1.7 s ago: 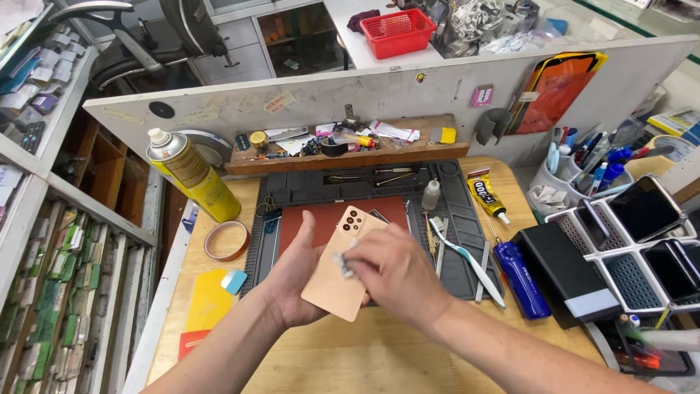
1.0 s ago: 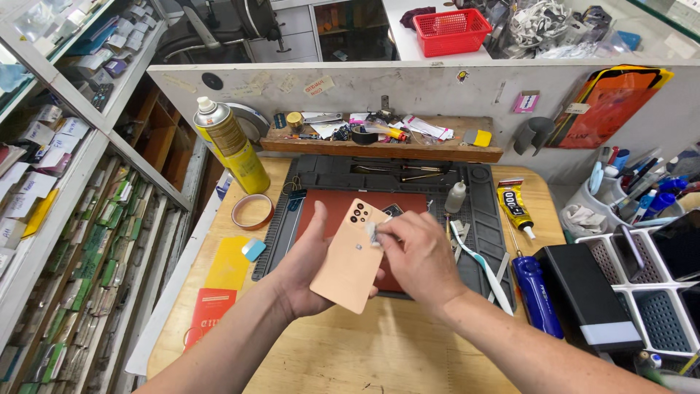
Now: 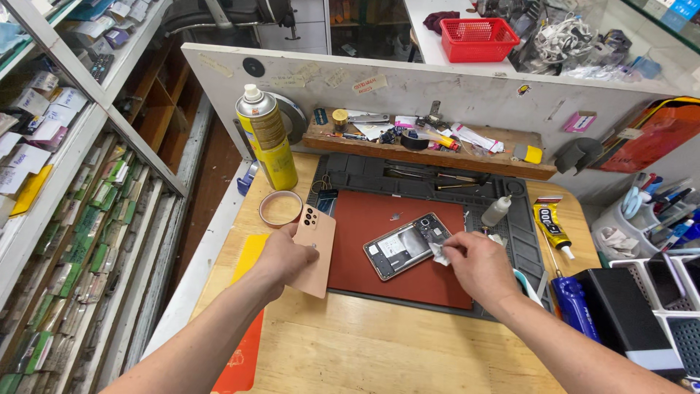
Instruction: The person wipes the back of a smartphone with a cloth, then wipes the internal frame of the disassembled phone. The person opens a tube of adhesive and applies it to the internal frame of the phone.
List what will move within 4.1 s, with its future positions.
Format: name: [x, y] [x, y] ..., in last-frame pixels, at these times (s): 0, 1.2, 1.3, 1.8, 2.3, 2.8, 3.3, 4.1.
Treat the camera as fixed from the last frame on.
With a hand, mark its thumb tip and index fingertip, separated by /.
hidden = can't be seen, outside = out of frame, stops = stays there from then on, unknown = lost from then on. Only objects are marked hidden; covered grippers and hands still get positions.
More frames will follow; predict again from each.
peach phone back cover: [314, 251] [310, 264] stops
small white cloth: [440, 254] [368, 254] [382, 253] [452, 246] [448, 254] [452, 250] [454, 244] [441, 240]
opened smartphone body: [408, 246] [414, 240] [408, 242] [409, 251] [418, 250] [425, 248] [425, 246] [415, 249]
left hand: [316, 253]/[313, 233] [386, 279]/[366, 241] [385, 286]/[363, 234] [389, 279]/[357, 226] [397, 279]/[362, 229] [411, 286]/[388, 247] [409, 276]/[391, 242] [397, 285]/[378, 251]
right hand: [446, 249]/[446, 245] [376, 254]/[373, 253] [383, 268]/[381, 267] [458, 239]/[462, 237] [455, 253]/[454, 250] [457, 247]/[456, 246] [461, 243]/[461, 242] [445, 240]/[447, 237]

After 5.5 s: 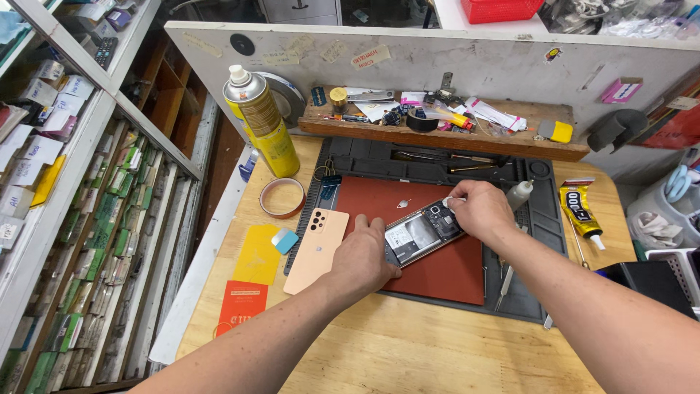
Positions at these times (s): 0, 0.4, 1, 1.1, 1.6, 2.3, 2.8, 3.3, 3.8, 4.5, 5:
small white cloth: [447, 202] [446, 201] [454, 217] [457, 228] [428, 242] [386, 262] [423, 247] [421, 221] [374, 235] [392, 258] [455, 265]
opened smartphone body: [421, 233] [419, 234] [417, 236] [415, 237] [412, 233] [407, 236] [406, 238] [402, 241] [407, 237] [410, 236] [423, 231]
left hand: [397, 278]/[377, 239] [393, 279]/[374, 238] [391, 283]/[371, 234] [393, 280]/[361, 222] [374, 274]/[346, 217] [349, 268]/[342, 224] [371, 290]/[356, 230] [370, 287]/[356, 229] [362, 281]/[351, 227] [374, 283]/[361, 240] [418, 271]/[398, 229]
right hand: [450, 201]/[453, 202] [445, 201]/[449, 203] [456, 217]/[459, 217] [458, 230]/[461, 229] [354, 237]/[353, 234] [376, 272]/[376, 266] [417, 253]/[421, 252] [415, 227]/[420, 222] [367, 240]/[369, 238] [388, 273]/[386, 269] [491, 249]/[496, 248]

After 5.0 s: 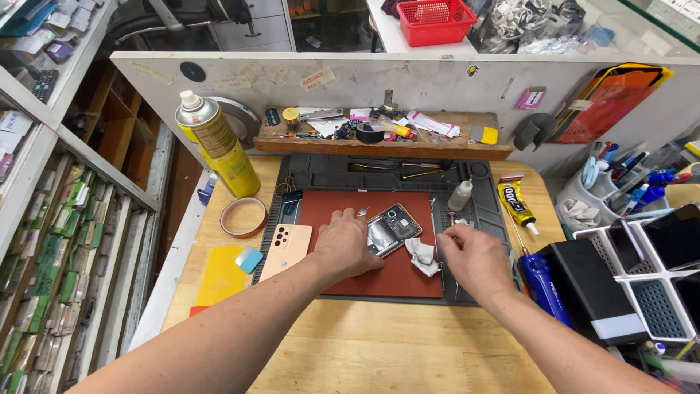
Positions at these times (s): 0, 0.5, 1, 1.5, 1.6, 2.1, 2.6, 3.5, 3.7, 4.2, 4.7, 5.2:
opened smartphone body: [384, 232] [384, 228] [364, 245] stops
yellow T-7000 adhesive tube: [515, 201] [516, 196] [416, 199] [325, 221] [325, 221] [349, 218] [359, 224] [364, 210] [376, 210] [406, 202] [397, 218] [377, 196]
small white tube cap: [533, 229] [473, 233] [392, 239] hidden hidden hidden hidden hidden hidden hidden [412, 266] hidden
left hand: [380, 267]/[359, 231] [392, 262]/[366, 229] [374, 203]/[388, 215] [303, 230]/[303, 219] [308, 226]/[308, 219] [330, 230]/[332, 232] [355, 202]/[373, 222] [363, 191]/[371, 199] [383, 188]/[387, 200] [417, 185]/[420, 193] [403, 190]/[407, 193] [372, 169]/[371, 179]
right hand: [442, 239]/[447, 238] [516, 214]/[542, 198] [407, 224]/[404, 206] [332, 198]/[326, 213] [319, 207]/[313, 215] [347, 206]/[337, 207] [364, 202]/[359, 196] [388, 190]/[373, 191] [386, 202]/[384, 212] [435, 187]/[426, 185] [418, 203]/[412, 191] [378, 174]/[376, 183]

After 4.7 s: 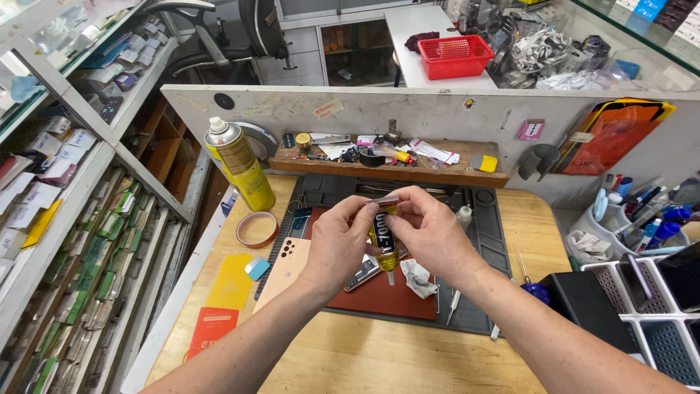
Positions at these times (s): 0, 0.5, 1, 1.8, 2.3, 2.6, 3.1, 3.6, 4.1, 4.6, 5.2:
yellow T-7000 adhesive tube: [384, 234] [356, 207] [329, 198] [341, 208] [345, 212] [341, 210] [334, 215] [339, 218] [331, 211] [336, 216] [339, 216]
small white tube cap: [390, 278] hidden hidden [344, 250] [349, 249] [340, 253] [329, 259] [336, 256] [324, 258] [331, 268] [335, 257]
left hand: [376, 205]/[384, 209] [354, 187]/[353, 196] [327, 173]/[327, 185] [337, 187]/[341, 189] [332, 189]/[344, 192] [332, 185]/[336, 188] [332, 181]/[330, 185] [336, 193]/[341, 197] [332, 181]/[337, 183] [332, 179]/[339, 187] [337, 188]/[335, 188]
right hand: [390, 217]/[387, 207] [359, 191]/[358, 199] [334, 180]/[332, 187] [341, 180]/[336, 183] [345, 188]/[342, 193] [345, 184]/[341, 187] [341, 187]/[343, 191] [341, 190]/[346, 194] [339, 173]/[330, 172] [342, 179]/[339, 179] [342, 184]/[342, 191]

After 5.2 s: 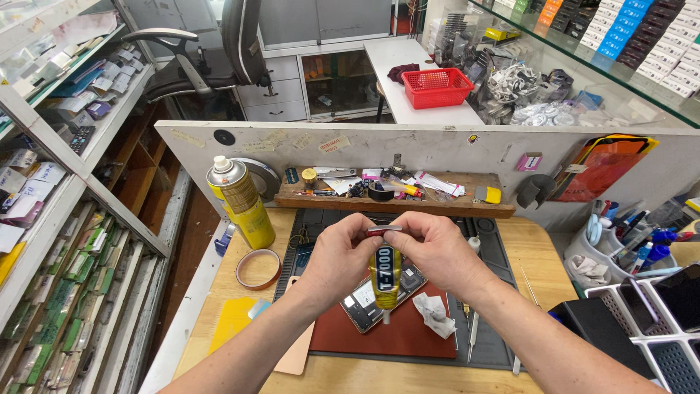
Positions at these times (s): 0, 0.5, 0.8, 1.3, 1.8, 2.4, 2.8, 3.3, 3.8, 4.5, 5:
yellow T-7000 adhesive tube: [385, 270] [381, 272] [386, 275] [385, 281] [379, 272] [385, 264] [381, 273] [381, 273] [373, 262] [387, 263] [386, 253]
small white tube cap: [386, 317] [381, 321] [385, 323] [384, 329] [374, 319] [383, 306] [378, 317] [377, 314] [373, 300] hidden hidden
left hand: [380, 240]/[377, 240] [386, 239]/[387, 236] [381, 240]/[385, 239] [383, 244]/[385, 244] [378, 250]/[380, 239] [382, 240]/[385, 240] [377, 243]/[380, 240] [378, 249]/[379, 245] [374, 243]/[368, 233] [383, 269]/[393, 243] [365, 232]/[369, 255]
right hand: [388, 237]/[387, 243] [387, 239]/[387, 243] [389, 241]/[388, 246] [392, 250]/[386, 250] [389, 245]/[382, 241] [396, 240]/[391, 239] [388, 248]/[382, 242] [390, 249]/[385, 250] [395, 248]/[392, 230] [395, 241]/[384, 249] [403, 233]/[386, 237]

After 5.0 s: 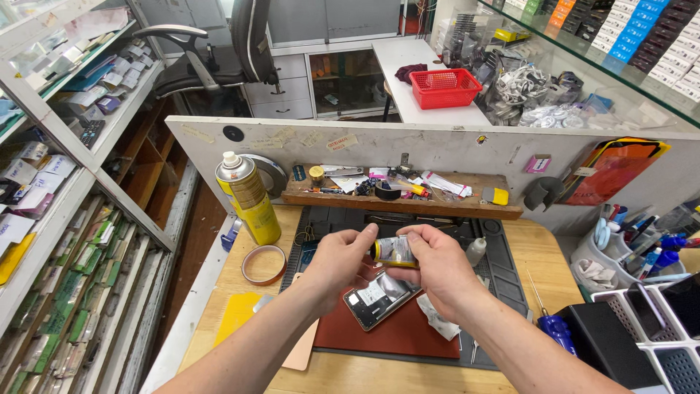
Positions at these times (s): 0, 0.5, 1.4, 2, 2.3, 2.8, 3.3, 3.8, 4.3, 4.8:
yellow T-7000 adhesive tube: [394, 251] [402, 255] [398, 280] [402, 275] [394, 269] [401, 290] [393, 290] [406, 293] [383, 289] [401, 291]
small white tube cap: hidden [370, 245] [370, 273] [376, 272] [369, 266] [378, 281] [381, 280] [384, 278] [355, 269] [331, 261]
left hand: [374, 230]/[377, 253] [377, 244]/[383, 245] [373, 273]/[373, 277] [370, 267]/[375, 272] [367, 247]/[364, 274] [373, 271]/[378, 279] [371, 268]/[363, 286] [378, 272]/[388, 270] [370, 259]/[365, 277] [329, 244]/[329, 262]
right hand: [411, 231]/[395, 235] [404, 240]/[395, 249] [394, 273]/[388, 274] [399, 269]/[394, 268] [386, 275]/[386, 265] [401, 284]/[397, 281] [390, 302]/[391, 284] [408, 279]/[398, 283] [385, 300]/[378, 285] [391, 296]/[390, 283]

